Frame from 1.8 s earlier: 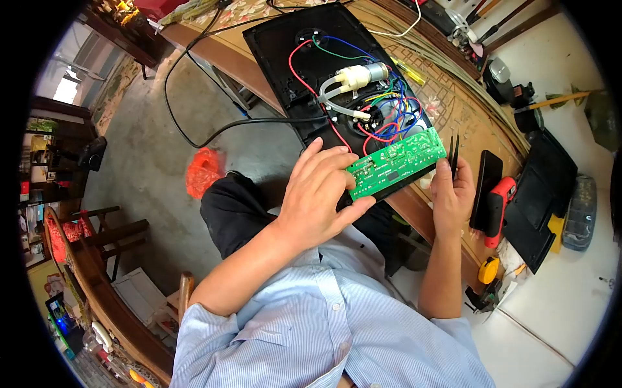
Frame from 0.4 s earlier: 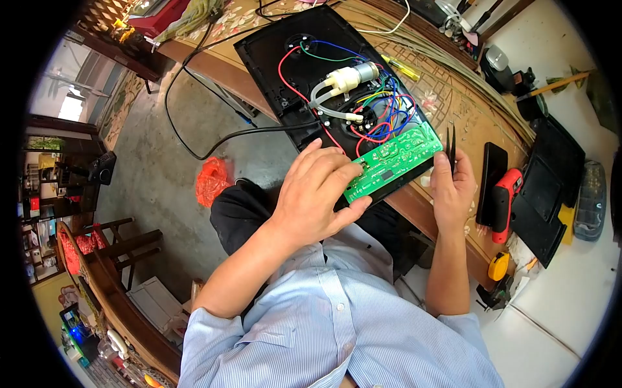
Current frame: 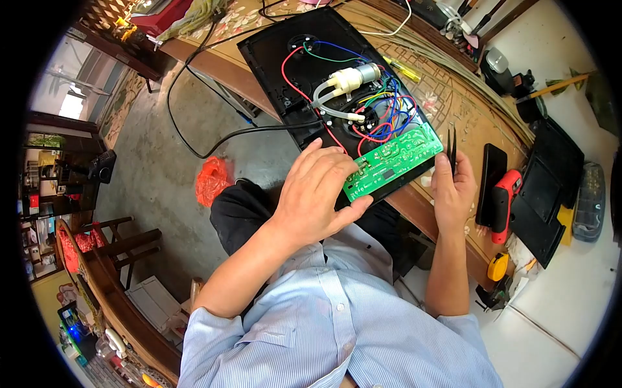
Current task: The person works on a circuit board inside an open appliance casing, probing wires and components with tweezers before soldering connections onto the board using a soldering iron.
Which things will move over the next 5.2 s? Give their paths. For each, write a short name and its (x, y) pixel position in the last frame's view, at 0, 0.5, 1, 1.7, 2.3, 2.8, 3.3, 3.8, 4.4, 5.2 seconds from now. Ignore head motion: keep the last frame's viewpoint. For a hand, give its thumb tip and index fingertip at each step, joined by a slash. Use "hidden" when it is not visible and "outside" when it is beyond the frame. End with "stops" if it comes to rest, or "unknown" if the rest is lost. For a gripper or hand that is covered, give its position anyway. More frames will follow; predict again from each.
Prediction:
black tweezers: (452, 150) (462, 157) (462, 168) (460, 179) stops
blue-handled soldering iron: (250, 120) (250, 120) (250, 120) (250, 120) (242, 119) (239, 157) (196, 152) (63, 113) hidden (498, 13)
left hand: (362, 199)/(355, 167) (361, 201)/(353, 170) (331, 219)/(321, 211) (228, 137)/(231, 137) (230, 103)/(232, 106) (235, 143)/(236, 142) (177, 140)/(179, 147) (65, 106)/(63, 117) unknown
right hand: (440, 157)/(438, 150) (455, 160)/(454, 155) (459, 175)/(467, 172) (460, 209)/(461, 200) (448, 212)/(450, 205) (446, 208)/(449, 203) (483, 124)/(486, 120) (418, 53)/(426, 55) (477, 74)/(476, 77) (552, 175)/(533, 160)

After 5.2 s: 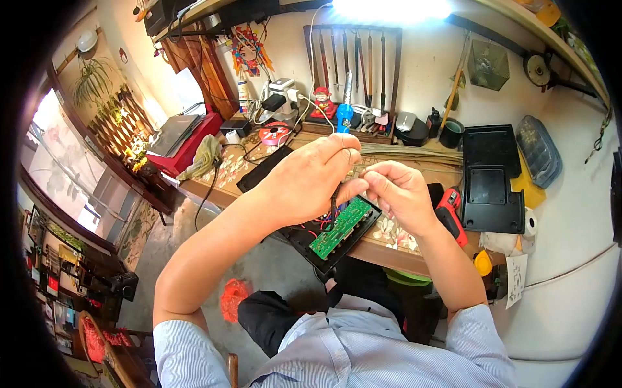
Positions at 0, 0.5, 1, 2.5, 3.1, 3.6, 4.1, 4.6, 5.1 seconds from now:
blue-handled soldering iron: (344, 114) (363, 136) (358, 152) (350, 148) (364, 132) (413, 109) (378, 154) (367, 164) (363, 158)
thin solder wire: (362, 172) (365, 205) (367, 239) hidden hidden (281, 210) (284, 218) (293, 222) (285, 225)
left hand: (355, 183)/(355, 160) (356, 198)/(361, 187) (354, 208)/(364, 195) (313, 184)/(317, 178) (275, 196)/(280, 186) (294, 230)/(298, 225) (291, 237)/(288, 225) (302, 236)/(301, 231) (289, 249)/(288, 242)
right hand: (370, 176)/(362, 178) (372, 177)/(369, 149) (358, 183)/(354, 161) (348, 165)/(344, 153) (367, 153)/(367, 140) (396, 90)/(411, 93) (380, 132)/(375, 141) (367, 141)/(363, 149) (362, 136)/(360, 143)

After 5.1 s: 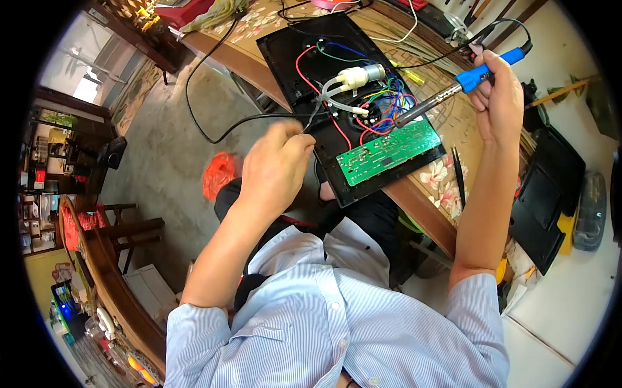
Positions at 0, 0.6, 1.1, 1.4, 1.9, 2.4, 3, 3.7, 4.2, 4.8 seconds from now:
blue-handled soldering iron: (468, 81) (469, 81) (454, 84) (446, 86) (436, 89) stops
thin solder wire: (313, 116) (297, 106) (354, 144) (360, 145) stops
left hand: (306, 154)/(308, 143) (293, 121)/(288, 111) (344, 149)/(348, 141) (346, 152)/(350, 142) stops
right hand: (490, 55)/(479, 61) (491, 55)/(481, 61) (472, 54)/(466, 62) (464, 56)/(459, 63) (455, 54)/(449, 63) (449, 58)/(443, 64) stops

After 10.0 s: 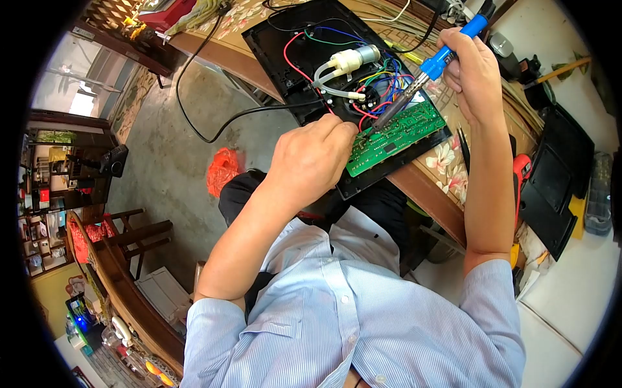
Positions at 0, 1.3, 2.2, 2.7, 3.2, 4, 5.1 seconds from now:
blue-handled soldering iron: (431, 68) (431, 69) (433, 69) (432, 69) (431, 69) (444, 63) (442, 66)
thin solder wire: (361, 133) (361, 133) (360, 133) hidden hidden (348, 134) (309, 159)
right hand: (447, 32)/(443, 39) (446, 31)/(442, 39) (448, 32)/(444, 39) (447, 35)/(442, 39) (446, 33)/(442, 39) (460, 31)/(456, 39) (456, 32)/(454, 40)

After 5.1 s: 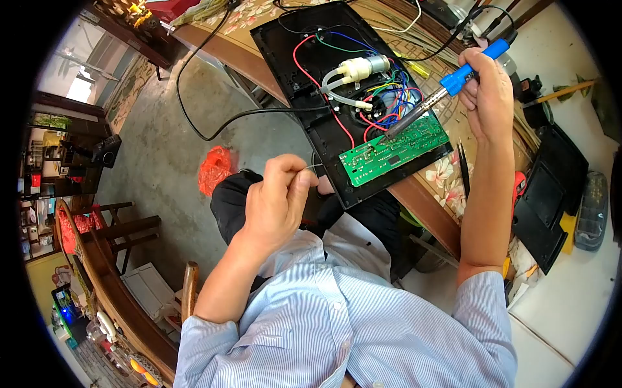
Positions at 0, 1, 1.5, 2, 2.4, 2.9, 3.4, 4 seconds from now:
thin solder wire: (314, 166) (362, 145) stops
left hand: (304, 173)/(300, 167) (351, 149)/(350, 144) stops

